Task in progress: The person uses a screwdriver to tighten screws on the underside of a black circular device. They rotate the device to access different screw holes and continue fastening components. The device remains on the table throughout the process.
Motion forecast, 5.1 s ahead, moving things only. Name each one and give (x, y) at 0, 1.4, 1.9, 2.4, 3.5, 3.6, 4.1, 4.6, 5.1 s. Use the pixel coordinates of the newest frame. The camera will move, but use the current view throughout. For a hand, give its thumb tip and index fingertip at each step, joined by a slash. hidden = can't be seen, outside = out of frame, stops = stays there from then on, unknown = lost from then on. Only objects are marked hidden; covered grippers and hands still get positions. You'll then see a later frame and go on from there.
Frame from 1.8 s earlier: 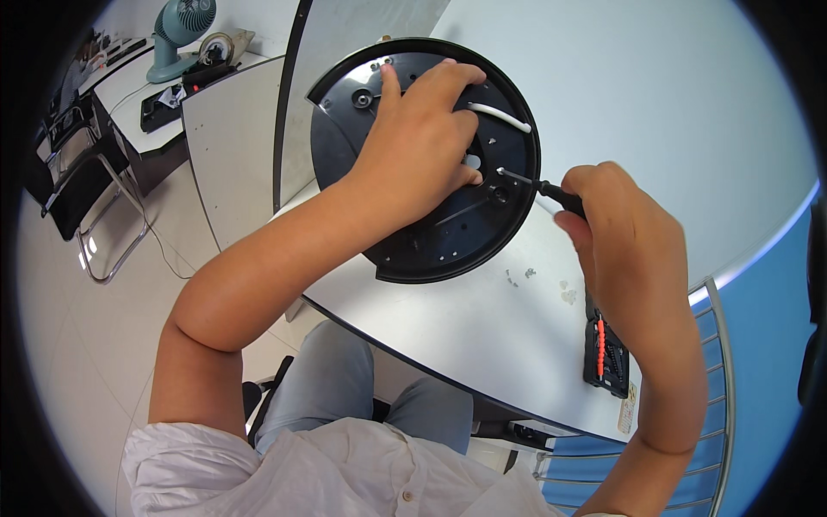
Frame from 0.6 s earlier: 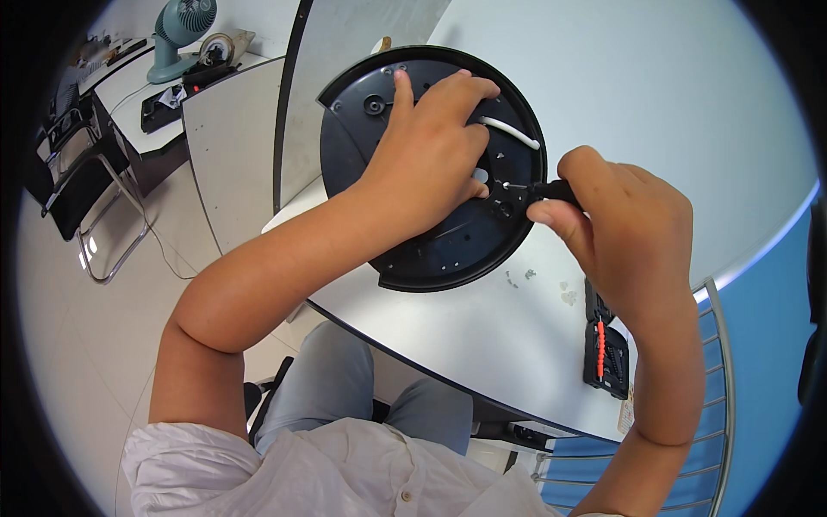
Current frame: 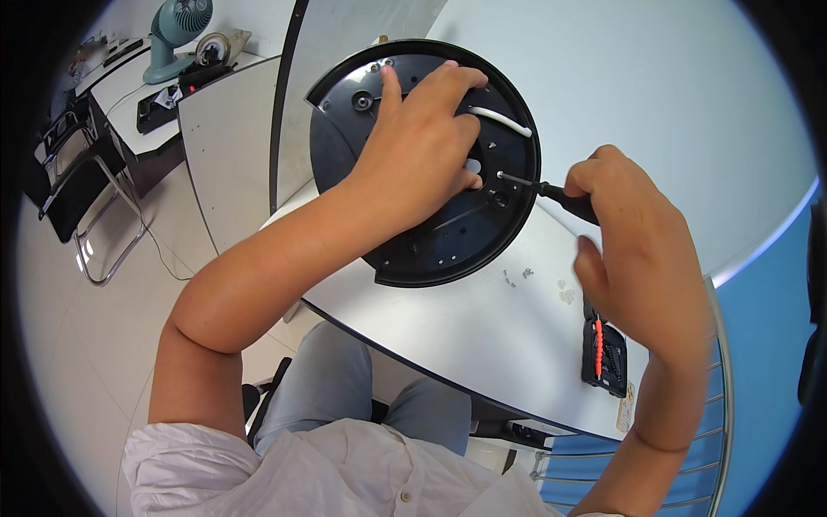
black-handled screwdriver: (565, 198) (559, 190) (531, 186) (539, 204) (507, 266) (509, 264) (583, 191) (543, 187) (603, 183)
small silver screw: (500, 174) (505, 186) (498, 182) (493, 184) (488, 189) (489, 189) (496, 187) (504, 192) (504, 196)
small silver screw: hidden hidden hidden hidden hidden hidden (554, 168) (503, 166) (501, 168)
left hand: (464, 170)/(456, 149) (467, 180)/(460, 159) (461, 176)/(453, 156) (453, 181)/(446, 161) (442, 184)/(445, 157) (444, 185)/(444, 160) (455, 182)/(452, 158) (469, 186)/(467, 165) (471, 189)/(469, 171)
right hand: (563, 218)/(578, 190) (541, 208)/(585, 193) (567, 210)/(555, 195) (541, 221)/(546, 198) (504, 272)/(506, 270) (506, 268)/(507, 266) (548, 179)/(551, 175) (506, 171)/(519, 167) (505, 174)/(515, 169)

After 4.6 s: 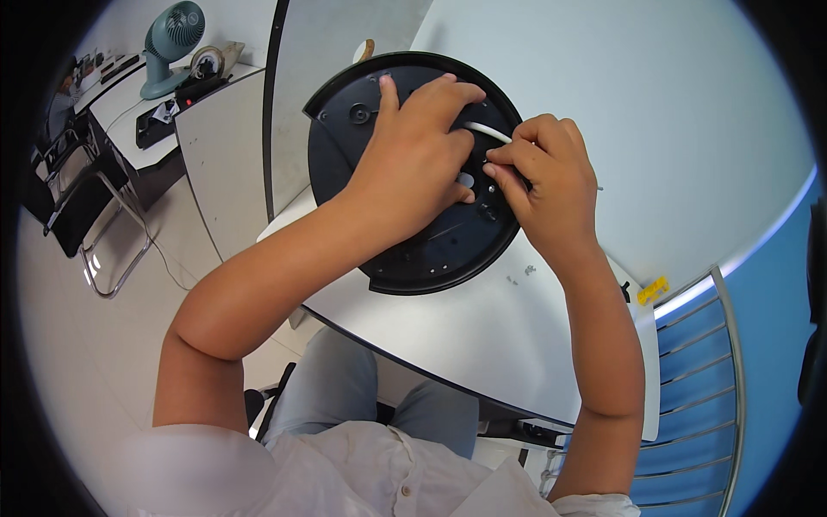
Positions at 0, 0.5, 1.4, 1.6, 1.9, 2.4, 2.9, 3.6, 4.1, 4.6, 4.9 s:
black-handled screwdriver: (530, 181) (593, 173) (599, 196) (599, 201) (595, 199) (532, 169) (575, 169) (545, 195) stops
right hand: (491, 166)/(503, 161) (491, 170)/(500, 164) (504, 176)/(501, 172) (503, 172)/(501, 168) (498, 170)/(491, 159) (537, 181)/(516, 140) (564, 187)/(595, 156) (531, 204)/(537, 186) (547, 211)/(554, 191) (534, 214)/(543, 198) (537, 209)/(546, 189)

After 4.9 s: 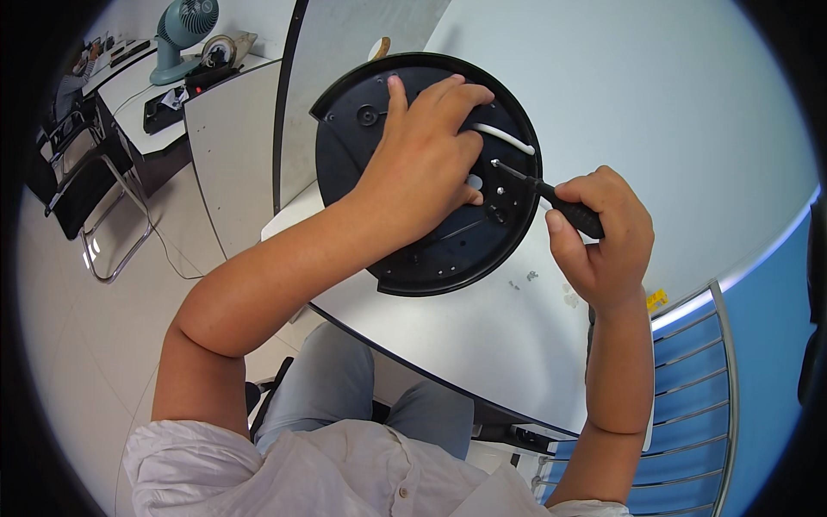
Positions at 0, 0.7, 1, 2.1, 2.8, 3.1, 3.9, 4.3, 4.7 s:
black-handled screwdriver: (560, 203) (564, 163) (568, 166) (549, 180) (554, 176) (561, 173) (555, 173) (546, 166) (536, 163)
right hand: (549, 214)/(559, 194) (565, 176)/(570, 145) (579, 176)/(579, 150) (555, 199)/(564, 179) (544, 189)/(578, 172) (560, 187)/(567, 165) (548, 180)/(568, 157) (542, 178)/(563, 155) (516, 177)/(548, 162)

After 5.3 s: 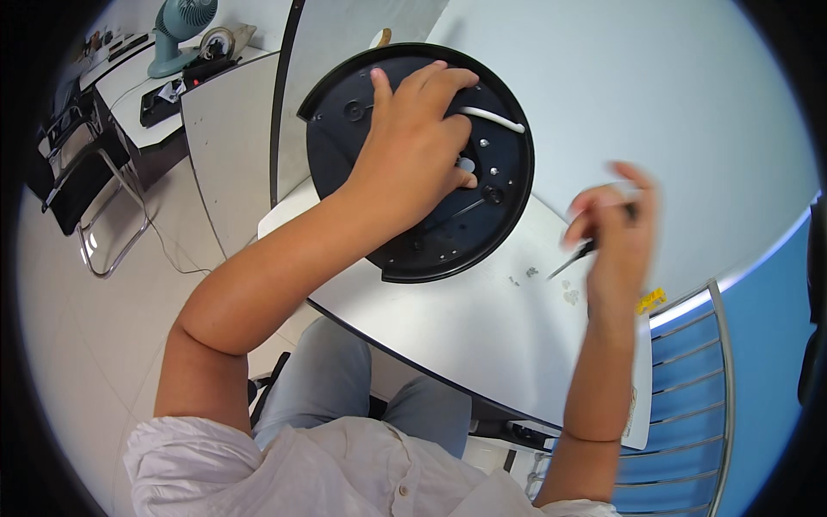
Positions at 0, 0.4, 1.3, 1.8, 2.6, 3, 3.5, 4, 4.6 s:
black round appliance with white body: (417, 162) (410, 162) (464, 152) (437, 157) (486, 179) (474, 194) (437, 186) (428, 153) (449, 164)
black-handled screwdriver: (589, 246) (515, 233) (550, 220) (559, 197) (618, 186) (608, 202) (591, 261) (521, 283) (521, 282)
small silver screw: (492, 171) (488, 166) (532, 161) (513, 143) (550, 137) (537, 149) (469, 118) (467, 86) (500, 111)
small silver screw: (483, 143) (475, 138) (525, 138) (494, 122) (523, 121) (505, 134) (434, 115) (440, 80) (468, 99)
left hand: (460, 173)/(453, 152) (450, 171)/(439, 148) (327, 112)/(315, 59) (370, 165)/(366, 123) (391, 244)/(398, 183) (343, 156)/(379, 167) (318, 178)/(367, 188) (309, 145)/(343, 145) (326, 160)/(348, 156)
right hand: (589, 200)/(596, 179) (493, 218)/(507, 187) (536, 206)/(540, 188) (541, 192)/(542, 171) (594, 175)/(594, 153) (583, 186)/(582, 165) (609, 207)/(594, 196) (516, 285)/(516, 279) (515, 284)/(519, 283)

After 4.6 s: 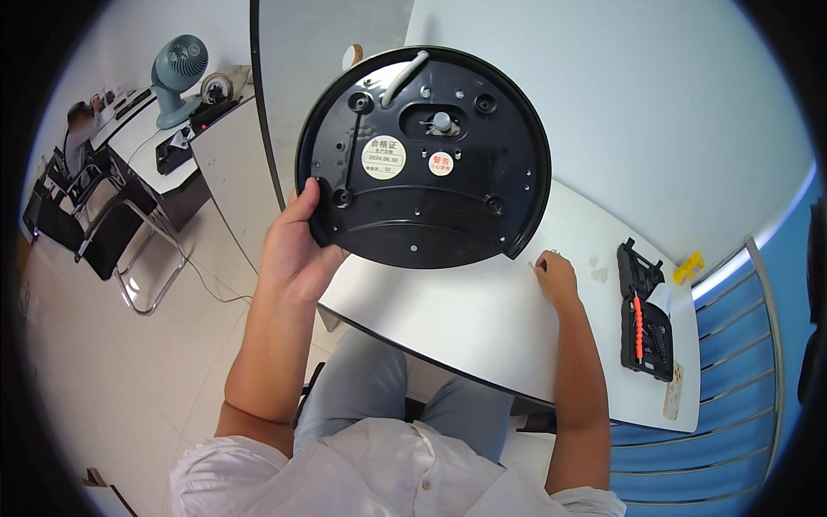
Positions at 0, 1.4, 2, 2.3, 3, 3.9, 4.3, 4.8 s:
black round appliance with white body: (423, 158) (452, 139) (446, 128) (436, 110) (454, 137) (468, 165) (471, 156) (489, 163)
black-handled screwdriver: (543, 265) (533, 260) (566, 216) (551, 210) (515, 244) (511, 275) (546, 277) (589, 248)
small silver screw: (459, 94) (521, 103) (502, 83) (476, 59) (515, 108) (535, 166) (539, 146) (559, 161)
small silver screw: (425, 92) (494, 88) (474, 73) (448, 55) (491, 92) (523, 141) (523, 123) (546, 137)
small silver screw: hidden hidden (571, 170) (556, 161) hidden hidden hidden hidden
left hand: (305, 179)/(327, 171) (389, 155)/(372, 130) (395, 150)/(386, 129) (383, 143)/(371, 121) (414, 157)/(425, 143) (461, 187)/(482, 185) (460, 191)/(490, 192) (470, 196)/(497, 198)
right hand: (537, 268)/(541, 267) (572, 212)/(549, 216) (581, 166)/(577, 163) (566, 157)/(559, 154) (556, 203)/(541, 199) (537, 238)/(534, 227) (571, 237)/(564, 230) (582, 230)/(583, 223)

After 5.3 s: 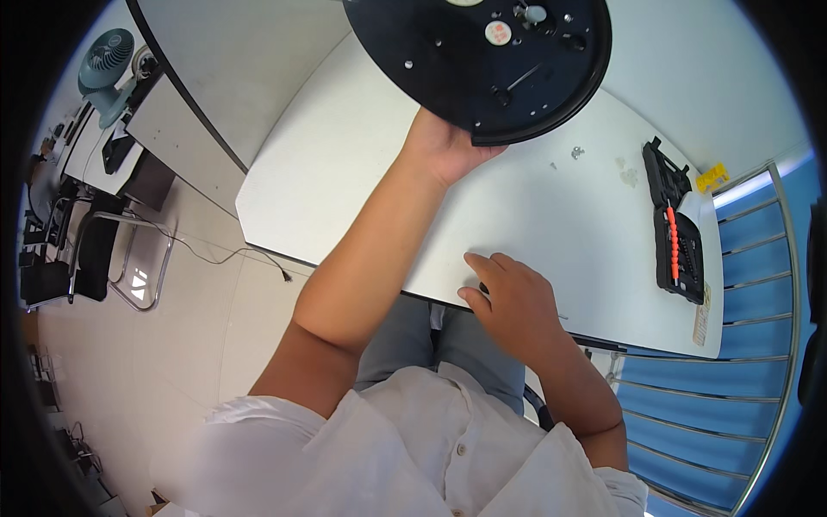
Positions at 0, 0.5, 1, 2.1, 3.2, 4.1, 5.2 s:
black round appliance with white body: (481, 36) (493, 42) (448, 13) (477, 19) (478, 13) stops
black-handled screwdriver: (487, 290) (493, 263) (410, 211) (577, 24) (593, 14) (596, 127) (543, 45)
small silver screw: (567, 18) (577, 48) (532, 6) hidden hidden (548, 23) hidden
small silver screw: (569, 14) (568, 19) hidden (544, 8) hidden outside (542, 1)
small silver screw: hidden hidden hidden (514, 35) (475, 26) hidden (499, 42)
left hand: (457, 73)/(490, 80) (462, 76)/(490, 87) (411, 54)/(444, 65) (440, 59)/(474, 69) (433, 54)/(476, 62) (432, 51)/(478, 55) (430, 51)/(470, 59)
right hand: (469, 292)/(474, 263) (484, 262)/(482, 252) (400, 220)/(397, 215) (533, 54)/(521, 37) (499, 32)/(480, 22) (497, 137)/(476, 118) (515, 47)/(504, 40)

